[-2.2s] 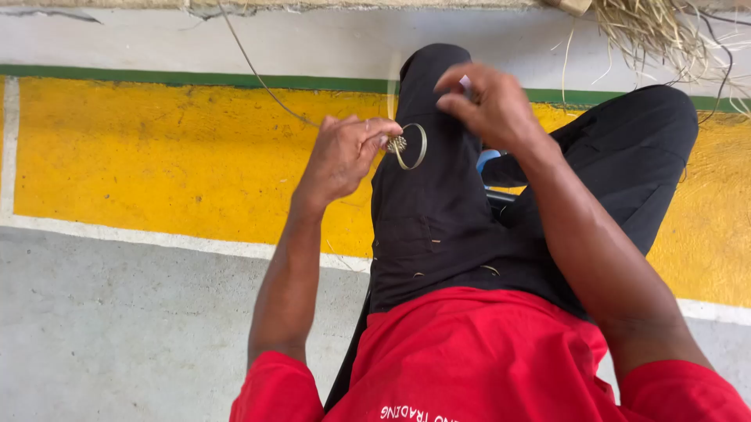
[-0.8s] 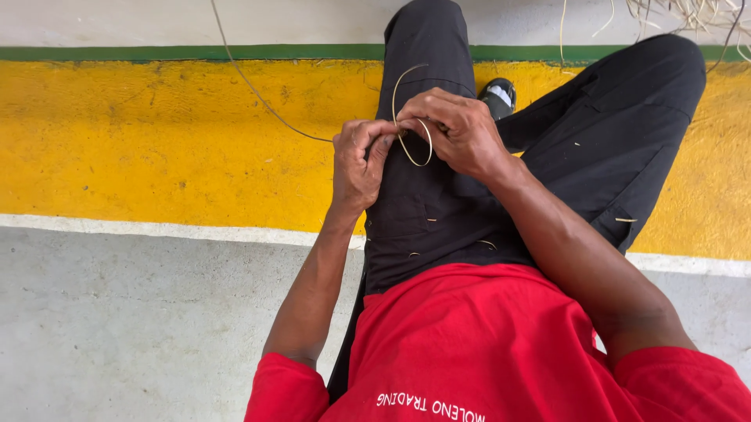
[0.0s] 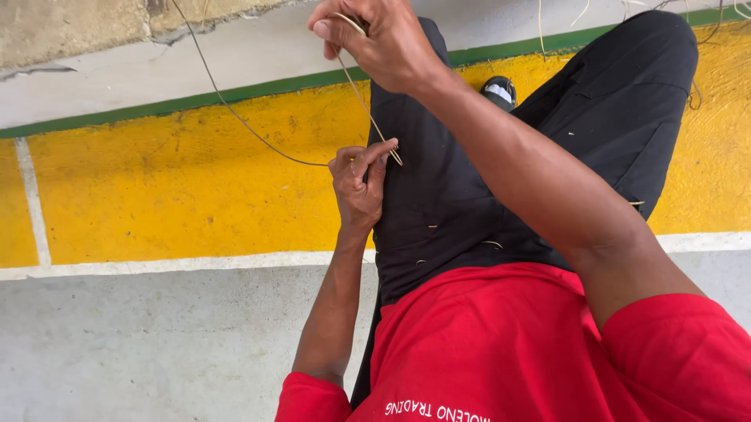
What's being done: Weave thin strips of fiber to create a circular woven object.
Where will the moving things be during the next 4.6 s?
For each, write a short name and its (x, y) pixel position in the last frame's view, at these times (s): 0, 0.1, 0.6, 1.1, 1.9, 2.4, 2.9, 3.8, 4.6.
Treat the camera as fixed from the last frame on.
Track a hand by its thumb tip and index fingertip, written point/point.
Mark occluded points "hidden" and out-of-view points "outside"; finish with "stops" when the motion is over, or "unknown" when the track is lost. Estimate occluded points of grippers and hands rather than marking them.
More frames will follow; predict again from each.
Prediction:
small round woven fiber piece with trailing strands: (388, 150) (389, 149) (395, 149) (410, 143) (410, 137) (414, 139) (418, 147) (413, 156) (405, 150)
blue-handled blade and awl tool: hidden hidden hidden (444, 132) (456, 150) (449, 162) (445, 161) (445, 172) (442, 170)
left hand: (390, 156)/(392, 143) (388, 154)/(393, 143) (389, 155)/(400, 144) (401, 133)/(405, 105) (407, 140)/(411, 136) (415, 144)/(416, 137) (423, 155)/(421, 145) (415, 161)/(415, 155) (413, 154)/(409, 146)
right hand: (329, 34)/(332, 44) (346, 60)/(332, 55) (327, 73)/(345, 78) (420, 148)/(425, 147) (428, 158)/(437, 152) (437, 169)/(434, 143) (436, 167)/(434, 144) (438, 180)/(428, 157) (437, 180)/(421, 152)

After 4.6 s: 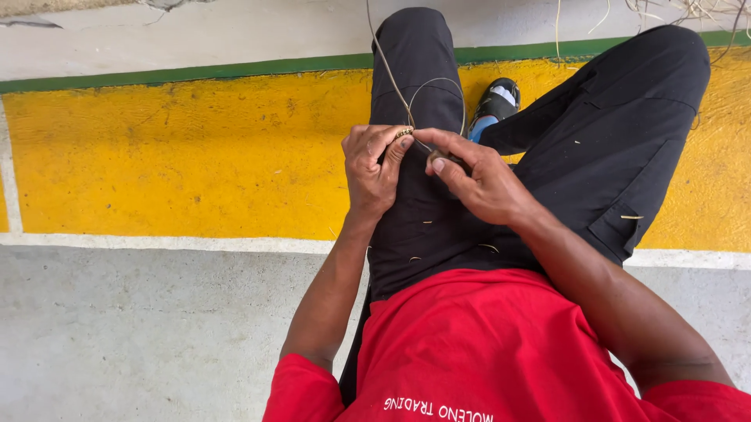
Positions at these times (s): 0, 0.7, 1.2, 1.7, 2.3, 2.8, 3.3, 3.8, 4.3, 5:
small round woven fiber piece with trailing strands: (404, 135) (406, 141) (409, 138) (408, 138) (402, 127) (421, 134) (429, 131) (429, 133) (422, 136) (419, 151)
blue-handled blade and awl tool: (441, 157) (441, 159) (442, 160) (438, 157) (433, 136) (448, 99) (709, 28) (495, 129) (476, 141) (456, 126)
left hand: (412, 139)/(408, 130) (416, 146)/(413, 138) (415, 143)/(410, 133) (410, 142)/(411, 135) (409, 132)/(403, 126) (418, 141)/(430, 134) (430, 139)/(437, 122) (430, 142)/(435, 118) (427, 145)/(429, 113) (417, 160)/(415, 106)
right hand: (436, 167)/(420, 138) (431, 161)/(422, 146) (432, 168)/(418, 138) (429, 166)/(419, 139) (436, 161)/(427, 130) (429, 103)/(418, 110) outside (456, 123)/(455, 116) (441, 140)/(443, 127) (425, 138)/(421, 139)

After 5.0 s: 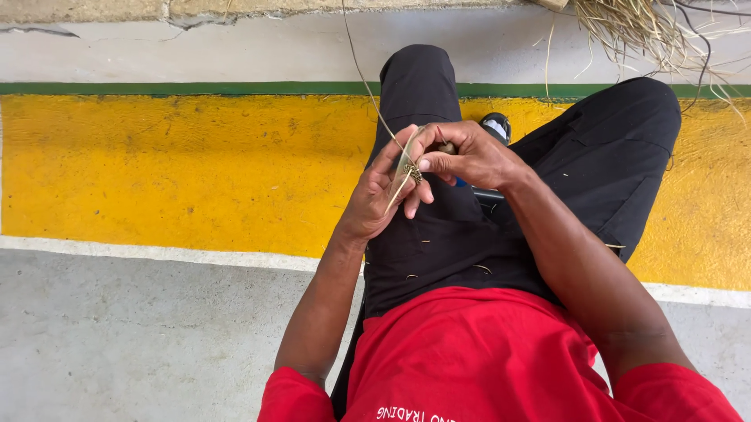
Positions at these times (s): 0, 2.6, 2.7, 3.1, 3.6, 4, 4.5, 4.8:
small round woven fiber piece with trailing strands: (413, 171) (403, 143) (402, 143) (401, 150) (400, 146) (406, 142) stops
blue-handled blade and awl tool: (448, 150) hidden hidden hidden hidden (441, 138) (434, 140) (453, 121)
right hand: (420, 159)/(415, 160) (413, 143)/(413, 137) (412, 145)/(413, 138) (416, 152)/(416, 142) (410, 149)/(414, 141) (416, 141)/(416, 132) (412, 136)/(414, 130) (415, 147)/(414, 131)

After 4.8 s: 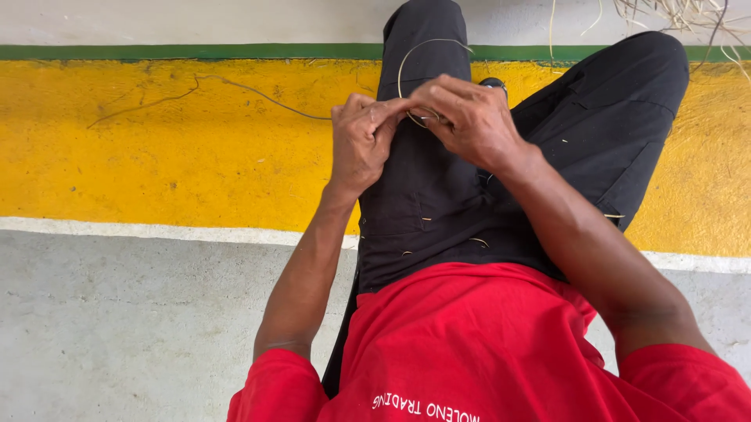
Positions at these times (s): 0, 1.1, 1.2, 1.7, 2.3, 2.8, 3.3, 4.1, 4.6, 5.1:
small round woven fiber piece with trailing strands: (410, 111) (430, 135) (428, 132) (434, 139) (435, 146) (435, 144) (442, 135) (435, 166) (395, 117) (398, 116)
blue-handled blade and awl tool: (459, 86) outside (570, 52) (487, 128) (477, 137) (482, 135) (492, 118) (460, 102) (448, 110) (437, 117)
left hand: (404, 111)/(409, 95) (425, 126)/(424, 110) (424, 125)/(428, 122) (423, 125)/(435, 123) (429, 127)/(438, 125) (422, 134)/(438, 120) (429, 120)/(440, 116) (421, 146)/(435, 144) (390, 109)/(399, 102) (385, 118)/(391, 110)
right hand: (417, 115)/(416, 96) outside outside/(650, 17) (446, 134)/(446, 124) (440, 141)/(439, 133) (444, 146)/(445, 131) (461, 114)/(454, 106) (431, 106)/(431, 97) (405, 118)/(409, 104) (408, 120)/(413, 110)

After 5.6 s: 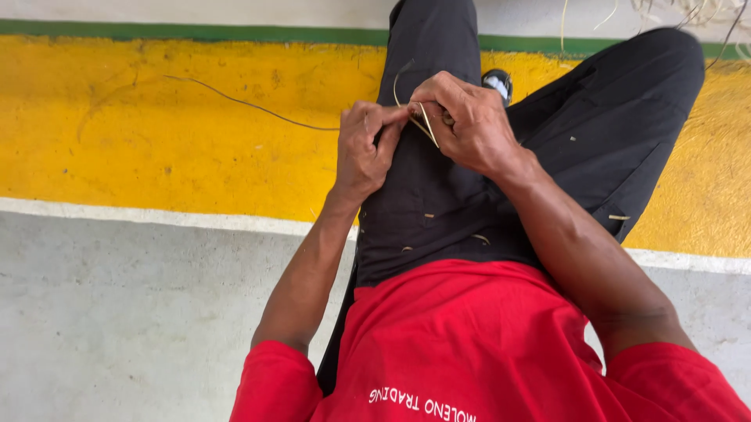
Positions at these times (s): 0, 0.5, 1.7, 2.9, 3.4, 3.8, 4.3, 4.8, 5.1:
small round woven fiber piece with trailing strands: (410, 113) (408, 119) (445, 153) (440, 136) (439, 137) (454, 140) (404, 114) (401, 118) (396, 124)
blue-handled blade and awl tool: (447, 118) (428, 95) hidden (493, 124) (484, 131) (481, 135) (469, 98) (459, 108) (454, 114)
left hand: (402, 126)/(408, 114) (407, 127)/(412, 116) (432, 148)/(440, 138) (421, 127)/(435, 120) (424, 130)/(438, 121) (428, 133)/(445, 120) (382, 114)/(404, 102) (391, 119)/(371, 126) (384, 121)/(387, 116)
right hand: (418, 107)/(421, 105) (403, 101)/(398, 77) (399, 0)/(423, 26) (453, 123)/(450, 119) (446, 134)/(444, 129) (450, 127)/(442, 125) (431, 106)/(427, 95) (414, 124)/(410, 115) (409, 127)/(409, 113)

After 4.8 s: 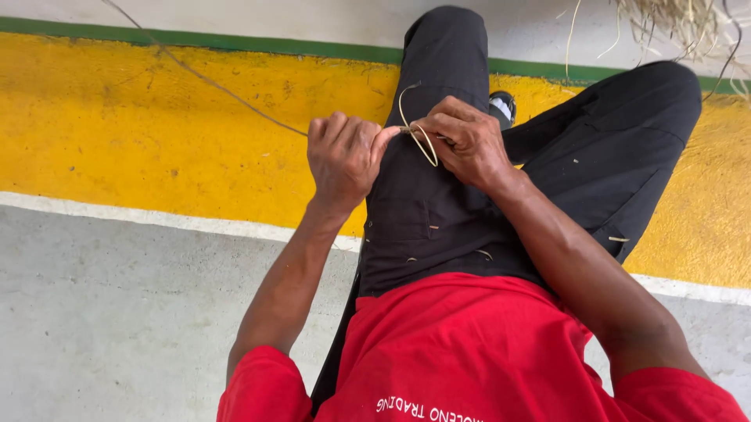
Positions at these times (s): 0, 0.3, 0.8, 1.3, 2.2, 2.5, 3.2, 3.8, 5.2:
small round woven fiber piece with trailing strands: (407, 129) (402, 134) (407, 129) (416, 129) (407, 130) (411, 135) (413, 135) (425, 139) (443, 157)
blue-handled blade and awl tool: (463, 122) (458, 127) (450, 135) (460, 123) (406, 42) (416, 108) (457, 95) (506, 79) (494, 145)
left hand: (397, 129)/(378, 135) (391, 131)/(393, 126) (396, 133)/(400, 120) (408, 137)/(409, 128) (406, 138)/(413, 125) (408, 140)/(416, 130) (407, 140)/(413, 130) (411, 134)/(417, 127) (425, 147)/(439, 141)
right hand: (419, 135)/(416, 126) (414, 138)/(415, 125) (417, 134)/(419, 122) (424, 116)/(426, 116) (391, 52)/(390, 59) (401, 109)/(399, 102) (375, 78)/(388, 83) (463, 24)/(442, 20) (458, 144)/(451, 142)

